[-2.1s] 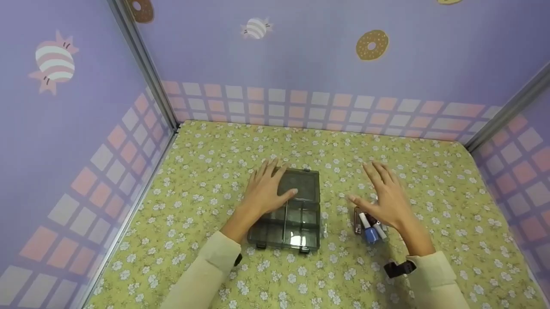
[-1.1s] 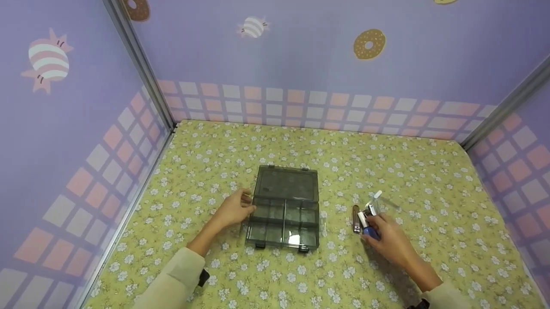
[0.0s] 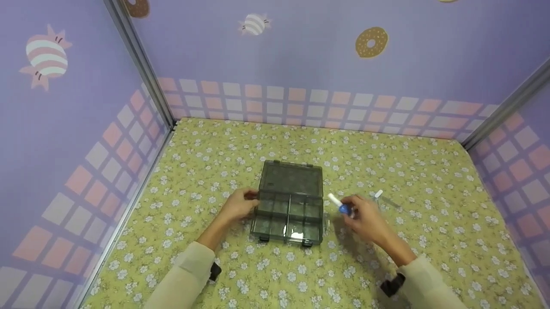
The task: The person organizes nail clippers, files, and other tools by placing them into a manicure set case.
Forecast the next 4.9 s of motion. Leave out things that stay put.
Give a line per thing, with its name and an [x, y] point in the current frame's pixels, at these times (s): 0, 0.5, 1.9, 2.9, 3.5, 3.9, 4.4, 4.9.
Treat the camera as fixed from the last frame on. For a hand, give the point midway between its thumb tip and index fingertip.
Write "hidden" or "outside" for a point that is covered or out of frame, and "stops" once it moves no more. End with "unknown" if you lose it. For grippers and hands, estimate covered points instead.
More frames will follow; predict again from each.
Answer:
blue nail polish bottle with white cap: [341, 207] [290, 196] [274, 208] stops
large bronze nail clipper: [356, 217] [356, 217] hidden [356, 215] [346, 216] [343, 213] [312, 202] [301, 212]
right hand: [337, 205] [290, 195] [319, 197] [349, 216] [346, 217] [342, 213] [312, 201] [309, 201]

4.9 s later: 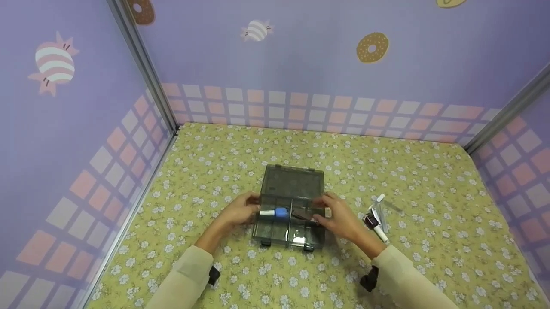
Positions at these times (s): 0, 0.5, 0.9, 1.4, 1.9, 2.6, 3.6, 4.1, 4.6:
dark red nail polish bottle with white cap: [374, 225] [374, 225] [374, 222] [372, 222] [346, 212] [284, 206] [273, 205] stops
right hand: [311, 206] [354, 210] [367, 220] [366, 218] [340, 209] [280, 203] [294, 200] [353, 196] [369, 208]

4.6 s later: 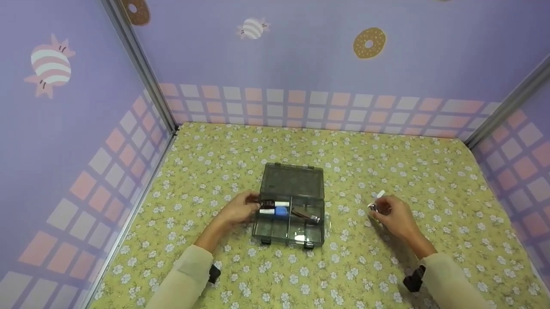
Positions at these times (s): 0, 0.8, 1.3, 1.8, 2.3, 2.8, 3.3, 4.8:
small silver nail clipper: [373, 209] [346, 203] [309, 201] [310, 206] stops
right hand: [369, 204] [340, 201] [305, 200] [314, 200] [363, 201] [377, 210] stops

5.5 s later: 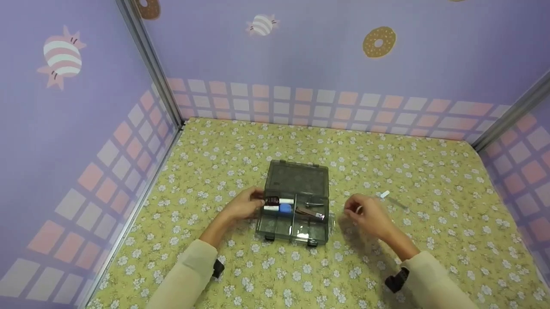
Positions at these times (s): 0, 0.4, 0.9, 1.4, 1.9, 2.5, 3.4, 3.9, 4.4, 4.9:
flat silver nail file: [343, 210] [308, 213] [304, 222] [311, 231] stops
slim silver manicure tool: hidden [384, 215] [384, 215] [383, 214] [382, 212] [377, 212] [306, 223] [308, 228] stops
right hand: [341, 207] [313, 214] [305, 219] [348, 206] [378, 211] [372, 213] [309, 220] [355, 200] [394, 198] [394, 206]

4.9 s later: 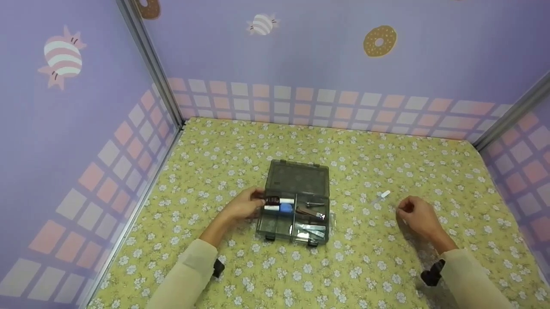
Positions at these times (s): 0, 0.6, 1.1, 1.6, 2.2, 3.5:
gray metal nail file: [398, 207] [350, 208] [309, 212] stops
small shiny metal tool: [384, 195] [384, 195] [384, 195] [384, 195] [380, 196] [334, 200]
right hand: [394, 206] [347, 209] [312, 213] [325, 203] [369, 190] [333, 199]

